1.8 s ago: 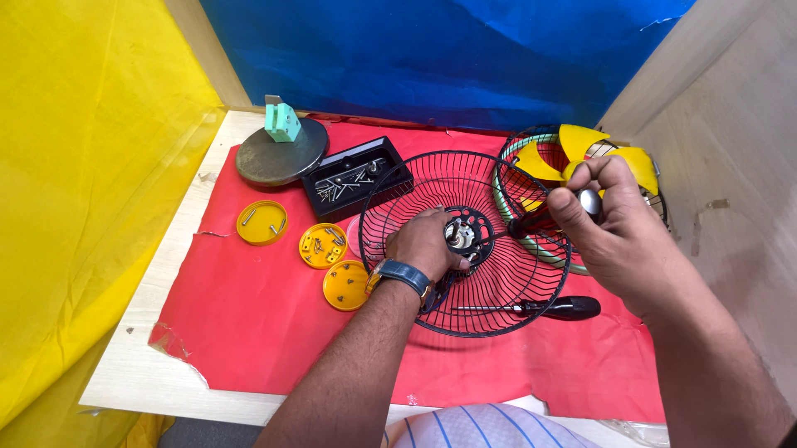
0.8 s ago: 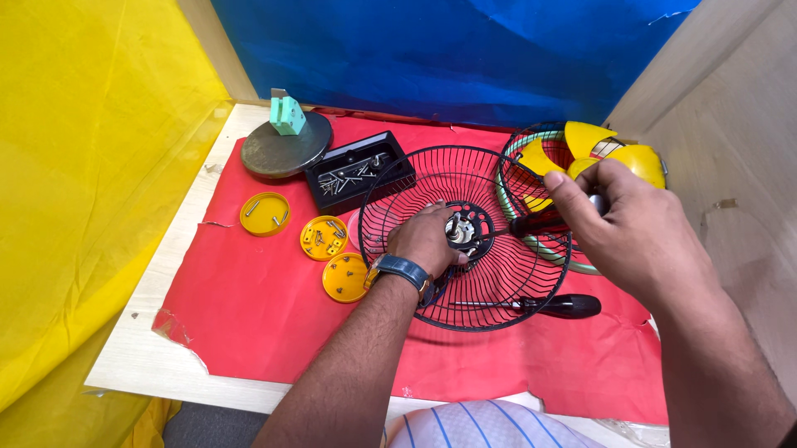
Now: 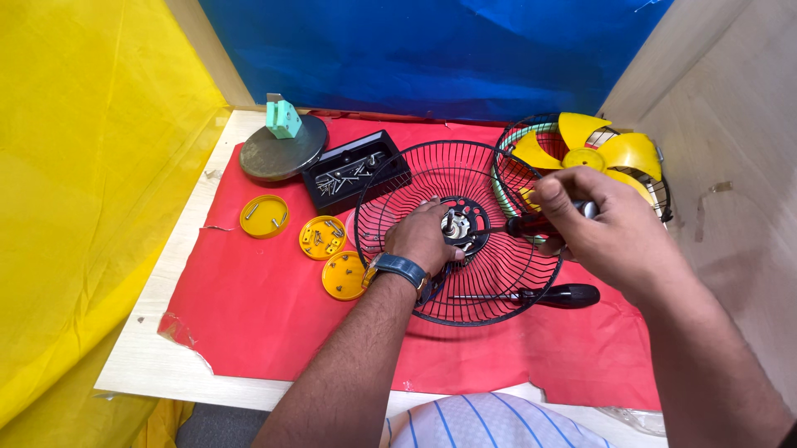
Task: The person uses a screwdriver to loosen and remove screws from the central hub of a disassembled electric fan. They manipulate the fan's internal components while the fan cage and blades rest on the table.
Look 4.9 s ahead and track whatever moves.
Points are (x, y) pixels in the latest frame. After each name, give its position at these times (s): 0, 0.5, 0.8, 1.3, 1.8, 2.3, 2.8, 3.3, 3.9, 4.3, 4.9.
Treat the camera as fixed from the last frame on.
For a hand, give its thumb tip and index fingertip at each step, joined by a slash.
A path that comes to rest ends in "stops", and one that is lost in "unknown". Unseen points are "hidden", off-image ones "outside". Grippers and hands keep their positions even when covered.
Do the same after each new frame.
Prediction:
black and red screwdriver with silver end cap: (538, 223) (543, 207) (525, 212) (538, 212) (526, 217) (534, 207) (541, 203) (537, 201) (512, 208) (517, 207) (518, 201)
right hand: (543, 187)/(541, 199) (538, 211)/(574, 186) (520, 226)/(524, 205) (544, 189)/(590, 194) (526, 220)/(536, 205) (539, 196)/(576, 181) (553, 161)/(568, 178) (536, 203)/(569, 178) (520, 218)/(519, 182) (523, 219)/(527, 184) (528, 209)/(532, 171)

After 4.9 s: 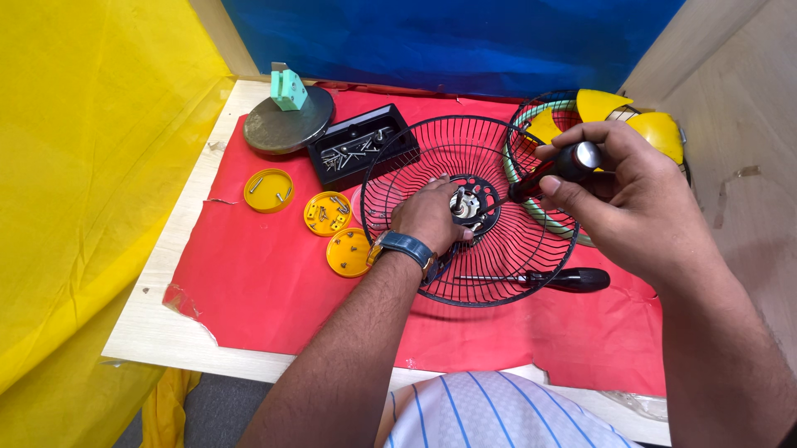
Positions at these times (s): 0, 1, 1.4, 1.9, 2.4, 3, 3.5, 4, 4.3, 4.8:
black and red screwdriver with silver end cap: (540, 178) (543, 177) (542, 177) (553, 173) (552, 178) (545, 182) (543, 180) (528, 178) (513, 165) (510, 156)
left hand: (468, 241)/(454, 184) (469, 241)/(454, 185) (469, 239)/(455, 184) (470, 240)/(455, 183) (470, 241)/(455, 184) (470, 239)/(456, 182) (469, 240)/(456, 184) (473, 241)/(457, 185) (472, 242)/(457, 188) (471, 246)/(454, 200)
right hand: (551, 187)/(557, 146) (551, 183)/(560, 141) (546, 184)/(558, 136) (563, 165)/(584, 136) (551, 155)/(590, 133) (554, 165)/(599, 136) (580, 150)/(609, 136) (581, 141)/(574, 137) (540, 139)/(557, 131) (563, 112)/(557, 110)

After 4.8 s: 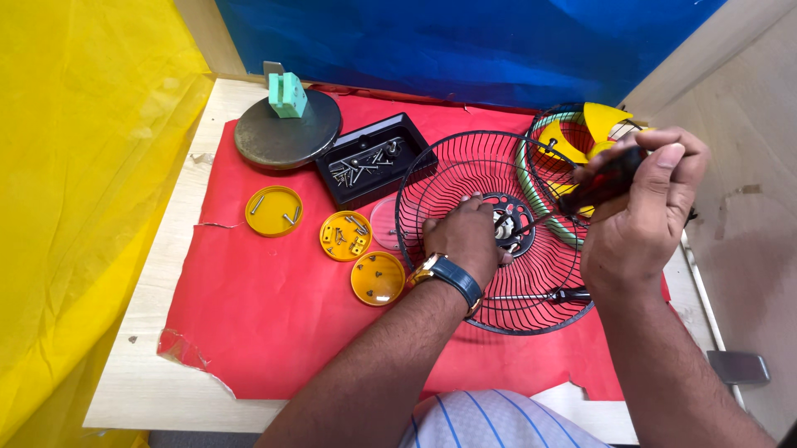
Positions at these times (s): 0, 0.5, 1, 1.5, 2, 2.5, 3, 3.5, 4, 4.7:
black and red screwdriver with silver end cap: (593, 188) (590, 202) (580, 192) (592, 200) (587, 193) (594, 213) (600, 208) (603, 194) (603, 207) (592, 201)
right hand: (663, 150)/(648, 145) (616, 167)/(662, 147) (617, 167)/(645, 163) (658, 154)/(656, 153) (634, 177)/(646, 157) (634, 162)/(637, 174) (655, 173)/(670, 179) (685, 166)/(680, 152) (658, 164)/(668, 166) (640, 167)/(656, 154)

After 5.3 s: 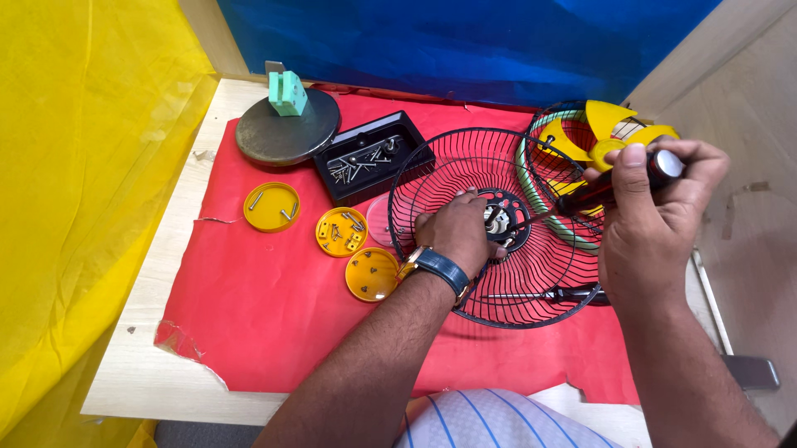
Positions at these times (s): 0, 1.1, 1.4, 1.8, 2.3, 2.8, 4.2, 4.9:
black and red screwdriver with silver end cap: (593, 193) (593, 187) (592, 201) (594, 183) (585, 193) (593, 211) (591, 201) (592, 202)
right hand: (633, 156)/(664, 153) (682, 164)/(677, 140) (647, 162)/(668, 169) (682, 156)/(677, 126) (603, 159)/(636, 146) (612, 169)/(644, 156) (602, 167)/(630, 171) (608, 165)/(629, 171)

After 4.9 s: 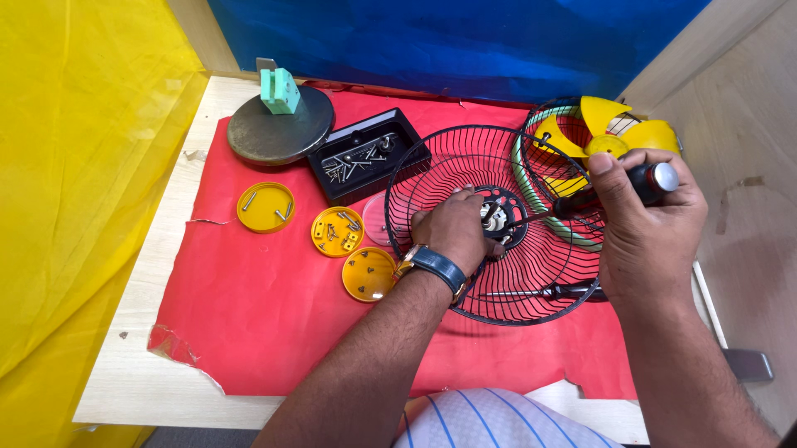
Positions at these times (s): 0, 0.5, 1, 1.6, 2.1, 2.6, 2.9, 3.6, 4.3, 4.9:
black and red screwdriver with silver end cap: (588, 199) (589, 200) (590, 202) (590, 203) (590, 202) (590, 197) (602, 186) (599, 192) stops
right hand: (604, 162)/(625, 168) (607, 160)/(625, 171) (607, 162)/(622, 171) (605, 163)/(619, 173) (605, 164)/(620, 171) (613, 171)/(659, 160) (672, 160)/(680, 139) (637, 146)/(657, 150) (624, 150)/(650, 149) (623, 150)/(649, 149)

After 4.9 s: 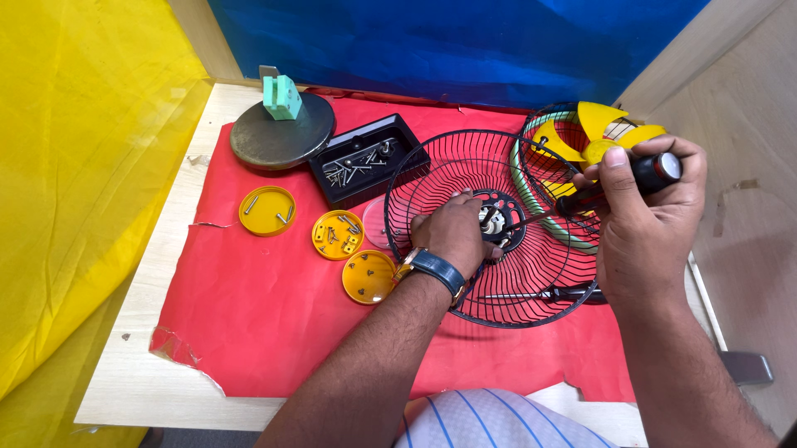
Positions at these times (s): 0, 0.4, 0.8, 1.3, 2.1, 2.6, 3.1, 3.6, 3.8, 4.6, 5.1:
black and red screwdriver with silver end cap: (593, 195) (593, 195) (593, 196) (592, 197) (583, 178) (567, 183) (566, 184) (561, 165) (552, 178) (573, 183) (569, 187)
right hand: (616, 154)/(641, 153) (616, 153)/(641, 152) (616, 155)/(642, 154) (615, 155)/(643, 154) (614, 158)/(661, 118) (596, 139)/(631, 135) (603, 123)/(619, 117) (618, 133)/(611, 111) (551, 141)/(578, 119) (598, 134)/(628, 133) (593, 143)/(636, 136)

